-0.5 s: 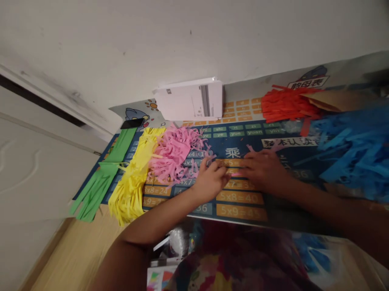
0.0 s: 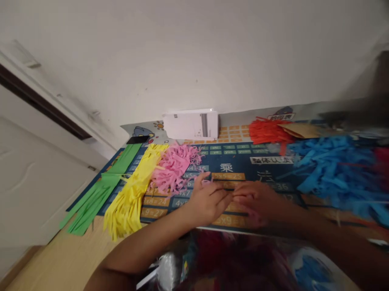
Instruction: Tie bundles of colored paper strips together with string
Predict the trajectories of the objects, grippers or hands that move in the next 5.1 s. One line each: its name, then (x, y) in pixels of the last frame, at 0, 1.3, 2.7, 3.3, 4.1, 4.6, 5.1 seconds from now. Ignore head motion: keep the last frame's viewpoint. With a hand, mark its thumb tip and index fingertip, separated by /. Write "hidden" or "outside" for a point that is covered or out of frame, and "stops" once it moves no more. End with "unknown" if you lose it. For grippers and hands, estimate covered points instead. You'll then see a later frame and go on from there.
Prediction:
pink paper strip bundle: (238, 200) (222, 218) (227, 210) (231, 208) (237, 216) (242, 209) (244, 215)
left hand: (227, 195)/(233, 196) (231, 189)/(233, 194) (246, 207)/(244, 205) (249, 209)/(246, 202) (250, 204)/(255, 208) (255, 205)/(254, 208) (260, 203)/(255, 209)
right hand: (232, 195)/(234, 201) (246, 175)/(244, 176) (246, 204)/(244, 207) (248, 203)/(246, 204) (256, 205)/(251, 207) (261, 201)/(256, 203) (382, 185)/(383, 201)

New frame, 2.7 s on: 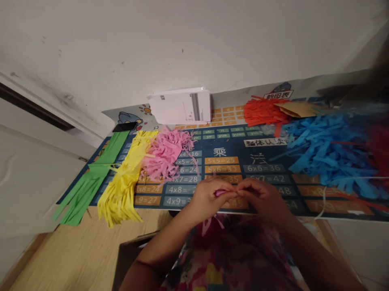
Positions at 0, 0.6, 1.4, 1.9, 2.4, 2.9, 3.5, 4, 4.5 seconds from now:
pink paper strip bundle: (219, 198) (223, 196) (228, 204) (233, 196) (235, 202) (247, 213) (229, 224) (231, 212) (227, 213)
white string: (323, 200) (323, 200) (323, 200) (323, 200) (323, 200) (287, 176) (261, 190) (246, 182) (235, 188)
left hand: (237, 195)/(235, 193) (240, 196)/(238, 189) (242, 191)/(246, 195) (246, 192)/(246, 195) (251, 190)/(246, 196) (266, 199)/(263, 202) (251, 211)/(248, 217) (233, 188)/(230, 186) (235, 191)/(226, 188)
right hand: (237, 191)/(235, 194) (239, 190)/(238, 191) (247, 192)/(243, 194) (253, 187)/(248, 189) (369, 164)/(366, 179) (297, 184)/(288, 185) (309, 150)/(307, 153) (255, 188)/(250, 196) (240, 194)/(237, 201)

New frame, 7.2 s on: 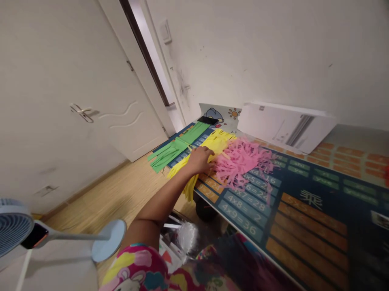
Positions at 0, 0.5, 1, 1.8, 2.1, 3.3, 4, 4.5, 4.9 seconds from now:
yellow paper strip bundle: hidden (205, 129) (330, 235) (326, 226) (320, 230) (316, 238) (314, 235) (325, 236) (317, 230)
left hand: (212, 163)/(212, 154) (209, 113)/(205, 115) (293, 246)/(296, 242) (323, 271)/(317, 234) (300, 234)/(287, 201) (297, 224)/(290, 222) (294, 216)/(285, 215) (302, 239)/(298, 231) (290, 224)/(292, 222)

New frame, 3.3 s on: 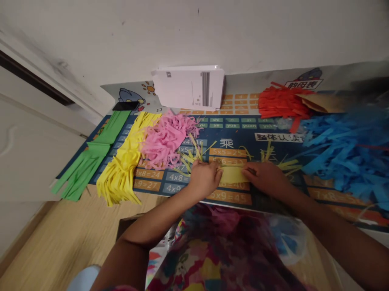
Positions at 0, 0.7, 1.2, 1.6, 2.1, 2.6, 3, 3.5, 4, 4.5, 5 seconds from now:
yellow paper strip bundle: (233, 174) (232, 172) (235, 170) (232, 168) (230, 167) (229, 168) (231, 167) (227, 165) stops
left hand: (220, 172)/(217, 173) (219, 167)/(215, 169) (225, 181)/(222, 176) (216, 175)/(218, 172) (214, 165)/(211, 172) (215, 165)/(211, 170) (218, 171)/(222, 170) (222, 169)/(219, 169) (220, 168)/(218, 168) (215, 165)/(212, 167) (215, 166)/(217, 167)
right hand: (244, 171)/(245, 175) (242, 168)/(248, 174) (250, 177)/(243, 174) (248, 170)/(242, 170) (246, 164)/(248, 169) (246, 164)/(249, 169) unknown

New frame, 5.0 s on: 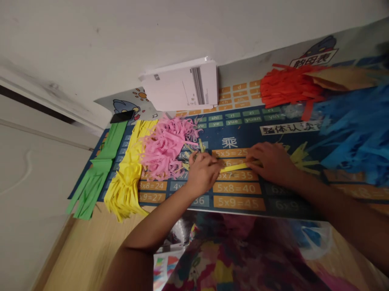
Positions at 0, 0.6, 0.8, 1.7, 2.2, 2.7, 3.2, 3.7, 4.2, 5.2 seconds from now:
yellow paper strip bundle: (233, 167) (235, 167) (236, 168) (236, 166) (259, 214) (261, 246) (248, 226) (231, 214) (224, 212) (229, 173)
left hand: (219, 169)/(222, 170) (230, 171)/(227, 170) (228, 171)/(226, 172) (232, 172)/(231, 172) (248, 200)/(252, 200) (262, 214)/(261, 214) (257, 206)/(259, 207) (228, 177)/(228, 182) (232, 173)/(232, 177) (247, 144)/(244, 147)
right hand: (248, 162)/(248, 161) (240, 166)/(242, 166) (247, 165)/(246, 169) (243, 164)/(245, 168) (260, 206)/(256, 203) (261, 215)/(263, 216) (259, 208)/(264, 206) (279, 116)/(279, 119) (274, 126)/(273, 124) (256, 143)/(253, 143)

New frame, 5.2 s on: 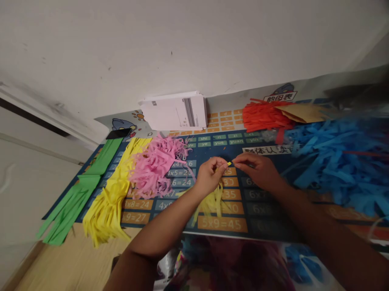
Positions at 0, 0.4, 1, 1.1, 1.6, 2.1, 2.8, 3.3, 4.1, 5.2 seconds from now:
yellow paper strip bundle: (213, 192) (212, 194) (215, 194) (216, 194) (213, 198) (217, 200) (215, 212) (220, 215) (233, 228) (245, 265)
white string: (374, 228) (374, 228) (374, 228) (374, 228) (374, 228) (374, 228) (374, 228) (374, 228) (376, 214) (272, 214)
left hand: (228, 165)/(226, 167) (230, 168)/(229, 170) (228, 169)/(229, 172) (227, 168)/(228, 171) (230, 171)/(229, 172) (225, 197)/(225, 191) (225, 217)/(226, 212) (230, 216)/(233, 217) (250, 227)/(252, 230) (276, 245)/(265, 236)
right hand: (236, 164)/(233, 164) (234, 167)/(234, 166) (234, 170)/(231, 167) (233, 171)/(231, 166) (234, 168)/(233, 170) (229, 193)/(230, 192) (230, 206)/(228, 207) (238, 214)/(231, 212) (376, 226)/(373, 232) (270, 216)/(268, 201)

